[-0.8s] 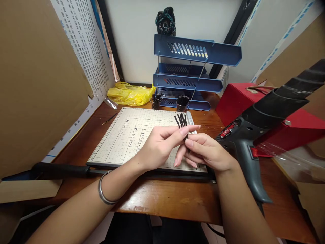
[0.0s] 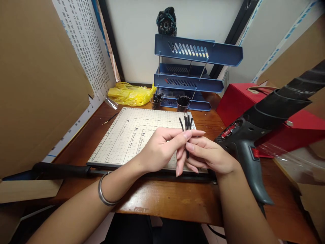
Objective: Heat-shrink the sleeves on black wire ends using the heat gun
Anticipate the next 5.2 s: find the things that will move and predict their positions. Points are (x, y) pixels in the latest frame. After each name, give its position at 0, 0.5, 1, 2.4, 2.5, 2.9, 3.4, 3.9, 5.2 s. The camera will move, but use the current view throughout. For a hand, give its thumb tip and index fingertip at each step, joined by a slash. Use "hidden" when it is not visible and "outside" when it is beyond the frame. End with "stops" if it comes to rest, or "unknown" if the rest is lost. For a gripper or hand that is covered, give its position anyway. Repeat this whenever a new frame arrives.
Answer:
bunch of black sleeved wires: (187, 130) (189, 134) (193, 137) (190, 134) (190, 134) (185, 137) (196, 123) (202, 130) (200, 134)
left hand: (195, 132)/(209, 139) (197, 131)/(190, 134) (194, 136)/(190, 138) (193, 134)/(191, 141) (191, 133)/(191, 138) (185, 125)/(184, 130) (184, 125)/(184, 128) (190, 138)/(195, 137) (196, 134)/(193, 142)
right hand: (185, 145)/(175, 159) (186, 144)/(182, 158) (190, 150)/(182, 168) (190, 145)/(186, 165) (190, 144)/(185, 164) (184, 152)/(181, 167) (188, 126)/(182, 136) (191, 137)/(185, 148) (189, 144)/(180, 154)

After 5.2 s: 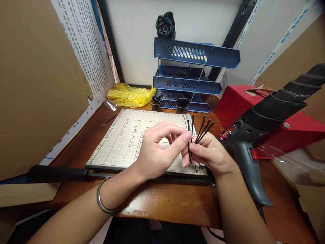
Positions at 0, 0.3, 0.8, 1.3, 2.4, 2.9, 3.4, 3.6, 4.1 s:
bunch of black sleeved wires: (199, 136) (199, 136) (201, 121) (215, 115) (210, 117) (201, 121) (189, 126) (187, 127) (188, 124)
single black sleeved wire: (189, 139) (190, 139) (178, 125) (181, 92) hidden hidden hidden hidden hidden
left hand: (195, 136)/(192, 144) (194, 136)/(191, 144) (183, 123)/(181, 126) (183, 93)/(181, 95) (202, 103)/(200, 114) (212, 118)/(208, 119) (197, 121)/(193, 121) (196, 121)/(192, 121) (198, 124)/(198, 121)
right hand: (188, 146)/(179, 156) (189, 145)/(182, 157) (194, 123)/(186, 129) (208, 113)/(198, 117) (201, 115)/(191, 121) (196, 129)/(182, 131) (189, 132)/(176, 143) (187, 132)/(175, 143) (185, 134)/(180, 146)

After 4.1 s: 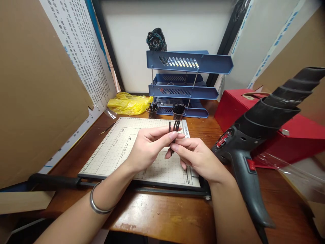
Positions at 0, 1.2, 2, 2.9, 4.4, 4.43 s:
bunch of black sleeved wires: (173, 134) (175, 131) (175, 96) hidden hidden hidden
left hand: (181, 134)/(183, 130) (178, 134)/(180, 134) (177, 96)/(176, 97) (178, 108)/(179, 109) (153, 106)/(149, 102) (154, 107)/(149, 102)
right hand: (170, 144)/(166, 157) (172, 139)/(166, 150) (208, 117)/(196, 123) (208, 118)/(197, 126) (201, 120)/(193, 129) (201, 120)/(193, 130)

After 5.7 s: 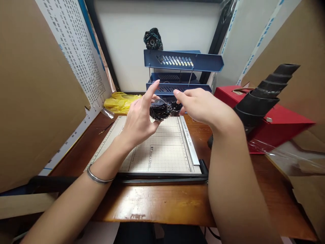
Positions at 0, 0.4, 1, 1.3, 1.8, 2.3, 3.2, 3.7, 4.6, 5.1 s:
clear cup of black wires: (159, 110) (158, 115) (149, 120) (149, 121) (151, 125) (148, 121) (147, 121) (147, 122) (146, 122) (145, 118)
a few black wires: hidden hidden hidden hidden hidden (157, 118) (162, 134) stops
left hand: (167, 116)/(160, 81) (165, 122)/(157, 87) (158, 125)/(144, 94) (162, 128)/(144, 97) (158, 127)/(149, 98) (156, 123)/(143, 95) (149, 124)/(142, 96) (153, 123)/(145, 96) (152, 124)/(146, 98) (147, 123)/(140, 95)
right hand: (173, 89)/(177, 107) (160, 101)/(161, 107) (160, 128)/(164, 133) (166, 129)/(164, 135) (164, 123)/(165, 128) (167, 114)/(166, 117) (177, 133)/(179, 134) (162, 121)/(163, 127) (160, 116)/(163, 124) (169, 105)/(173, 114)

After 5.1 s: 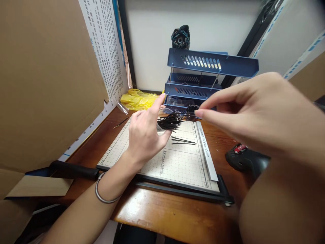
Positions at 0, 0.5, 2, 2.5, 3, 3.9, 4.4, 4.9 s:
single black wire: (184, 114) (199, 111) hidden (173, 113) (174, 113) (173, 113) stops
left hand: (167, 126)/(168, 96) (166, 122)/(162, 93) (176, 128)/(166, 97) (171, 127)/(167, 97) stops
right hand: (200, 112)/(202, 121) (217, 110)/(218, 116) unknown

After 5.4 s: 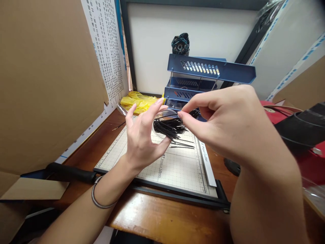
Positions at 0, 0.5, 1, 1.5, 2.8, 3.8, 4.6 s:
clear cup of black wires: (166, 125) (167, 126) (168, 127) (168, 127) (163, 118) (167, 111) (167, 112)
single black wire: (168, 116) (168, 116) (169, 118) (167, 118) (185, 136) (186, 139) (186, 139)
left hand: (172, 131)/(167, 102) (170, 131)/(169, 104) (170, 131)/(170, 105) (171, 132)/(170, 104) (165, 123)/(157, 101) (170, 116)/(164, 102) (171, 116)/(159, 94)
right hand: (186, 111)/(183, 118) (183, 112)/(182, 120) (185, 114)/(184, 121) (179, 114)/(180, 123) (195, 137)/(199, 140) (198, 126)/(200, 128) (203, 129)/(201, 134)

